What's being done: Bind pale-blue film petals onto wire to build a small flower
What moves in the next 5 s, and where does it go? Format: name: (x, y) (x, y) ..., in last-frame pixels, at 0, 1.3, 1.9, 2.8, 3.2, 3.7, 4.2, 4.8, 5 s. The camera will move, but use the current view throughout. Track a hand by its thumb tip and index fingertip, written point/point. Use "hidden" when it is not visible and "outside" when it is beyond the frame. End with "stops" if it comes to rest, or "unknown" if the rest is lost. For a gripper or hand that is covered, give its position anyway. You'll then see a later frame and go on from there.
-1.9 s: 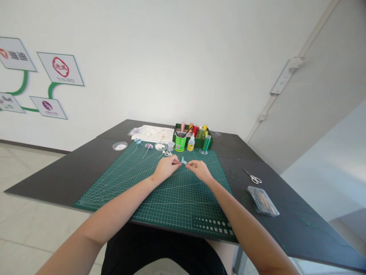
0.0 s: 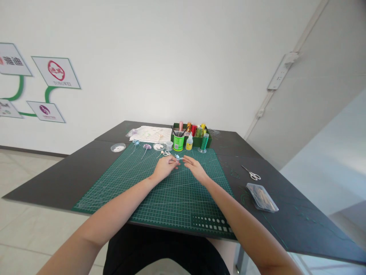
pale-blue film flower on wire stem: (178, 158) (182, 159) (180, 159) (186, 170) (187, 173) (187, 173) (187, 173) (188, 170) (184, 163)
left hand: (178, 162)/(178, 163) (181, 163)/(181, 164) (177, 163)/(178, 165) (182, 172)/(182, 173) (182, 173)/(183, 174) (183, 173)/(183, 174) (183, 173)/(184, 175) (184, 171)/(184, 172) (180, 166)/(180, 166)
right hand: (184, 164)/(181, 156) (182, 161)/(181, 163) (184, 165)/(181, 164) (185, 163)/(183, 164) (185, 164)/(185, 166) (185, 165)/(186, 167) (186, 166)/(187, 168) stops

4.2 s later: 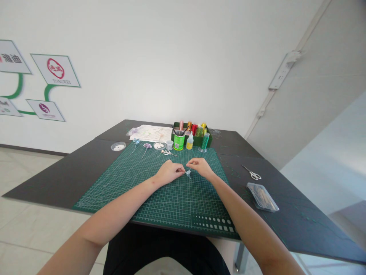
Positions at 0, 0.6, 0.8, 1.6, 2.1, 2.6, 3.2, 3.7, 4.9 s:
pale-blue film flower on wire stem: (188, 173) (188, 169) (184, 162) (180, 163) (186, 173) (187, 174) (187, 175) (188, 174) (182, 160)
left hand: (184, 173)/(185, 174) (185, 170)/(184, 171) (181, 165)/(181, 165) (177, 166)/(177, 167) (180, 174)/(182, 175) (181, 176)/(183, 176) (183, 175)/(184, 176) (185, 175)/(185, 175) (179, 164)/(179, 164)
right hand: (187, 165)/(187, 167) (186, 166)/(188, 169) (186, 166)/(187, 169) (182, 167)/(183, 170) (184, 164)/(184, 166) (185, 163)/(186, 165) (186, 163)/(187, 165) (188, 163)/(188, 165) (183, 171)/(182, 174)

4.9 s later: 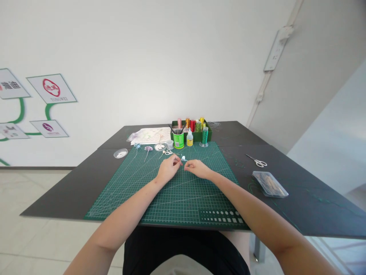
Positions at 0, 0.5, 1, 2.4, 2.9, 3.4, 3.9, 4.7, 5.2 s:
pale-blue film flower on wire stem: (183, 158) (182, 159) (179, 159) (189, 169) (188, 166) (182, 159) (180, 159) stops
left hand: (180, 163)/(181, 162) (178, 163)/(180, 163) (175, 163)/(177, 164) (183, 171)/(184, 171) (184, 168)/(184, 169) (179, 162)/(179, 163) (179, 163)/(179, 163) (179, 161)/(178, 162) (177, 162)/(178, 164)
right hand: (186, 169)/(186, 172) (185, 169)/(183, 173) (183, 170)/(182, 173) (184, 157)/(183, 160) (186, 159)/(184, 161) (184, 162)/(184, 166) (183, 163)/(182, 167) (187, 155)/(187, 157) (181, 167)/(179, 164)

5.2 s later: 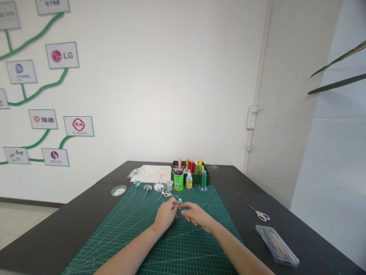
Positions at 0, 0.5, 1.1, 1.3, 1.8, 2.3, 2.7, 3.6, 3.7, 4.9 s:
pale-blue film flower on wire stem: (180, 201) (180, 201) (186, 211) (188, 215) (192, 219) (191, 216) (187, 204) (180, 200) stops
left hand: (177, 206)/(178, 208) (176, 206)/(178, 206) (182, 213)/(181, 214) (186, 218)/(185, 220) (188, 221)/(187, 223) (188, 219)/(187, 220) (187, 210)/(183, 211) (182, 206)/(179, 205) stops
right hand: (181, 212)/(179, 208) (183, 210)/(178, 213) (182, 207)/(181, 215) (184, 203)/(183, 210) (187, 201)/(185, 204) (188, 202)/(186, 205) (189, 201)/(188, 207) (187, 201)/(189, 209) (189, 199)/(190, 205) (182, 206)/(182, 209)

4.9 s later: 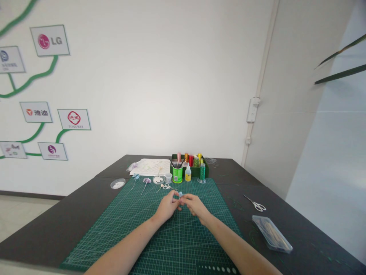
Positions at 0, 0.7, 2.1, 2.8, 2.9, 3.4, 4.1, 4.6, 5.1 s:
pale-blue film flower on wire stem: (181, 194) (182, 194) (181, 192) (184, 200) (186, 203) (189, 206) (190, 206) (186, 197) (180, 192)
left hand: (182, 200)/(179, 197) (183, 201)/(184, 199) (179, 196)/(182, 199) (180, 203)/(182, 206) (181, 204)/(183, 208) (184, 208)/(186, 210) (185, 207)/(187, 208) (183, 200)/(184, 201) (178, 197)/(179, 196)
right hand: (180, 198)/(180, 201) (181, 196)/(180, 199) (181, 195)/(179, 198) (183, 193)/(181, 195) (183, 193)/(181, 194) (184, 192)/(182, 193) (187, 195)/(185, 197) (186, 198)/(188, 205) (184, 201)/(184, 205)

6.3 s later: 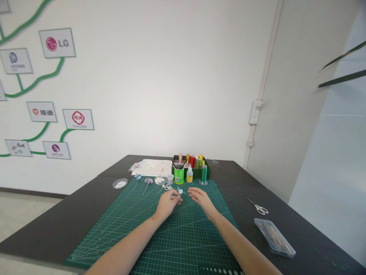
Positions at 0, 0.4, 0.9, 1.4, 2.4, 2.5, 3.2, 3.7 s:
pale-blue film flower on wire stem: (180, 192) (179, 192) (179, 192) (188, 208) (187, 199) (185, 196) (175, 188) (177, 191)
left hand: (180, 197)/(180, 197) (177, 198)/(178, 198) (177, 198)/(178, 198) (183, 210)/(185, 212) (184, 202)/(184, 204) (182, 199)/(182, 201) (173, 190)/(174, 193) (174, 195)/(174, 198)
right hand: (190, 192)/(188, 190) (181, 200)/(178, 199) (184, 200)/(181, 205) (185, 195)/(182, 199) (189, 198)/(188, 204) (188, 199)/(188, 205) (185, 205)/(185, 210) (181, 210)/(180, 216)

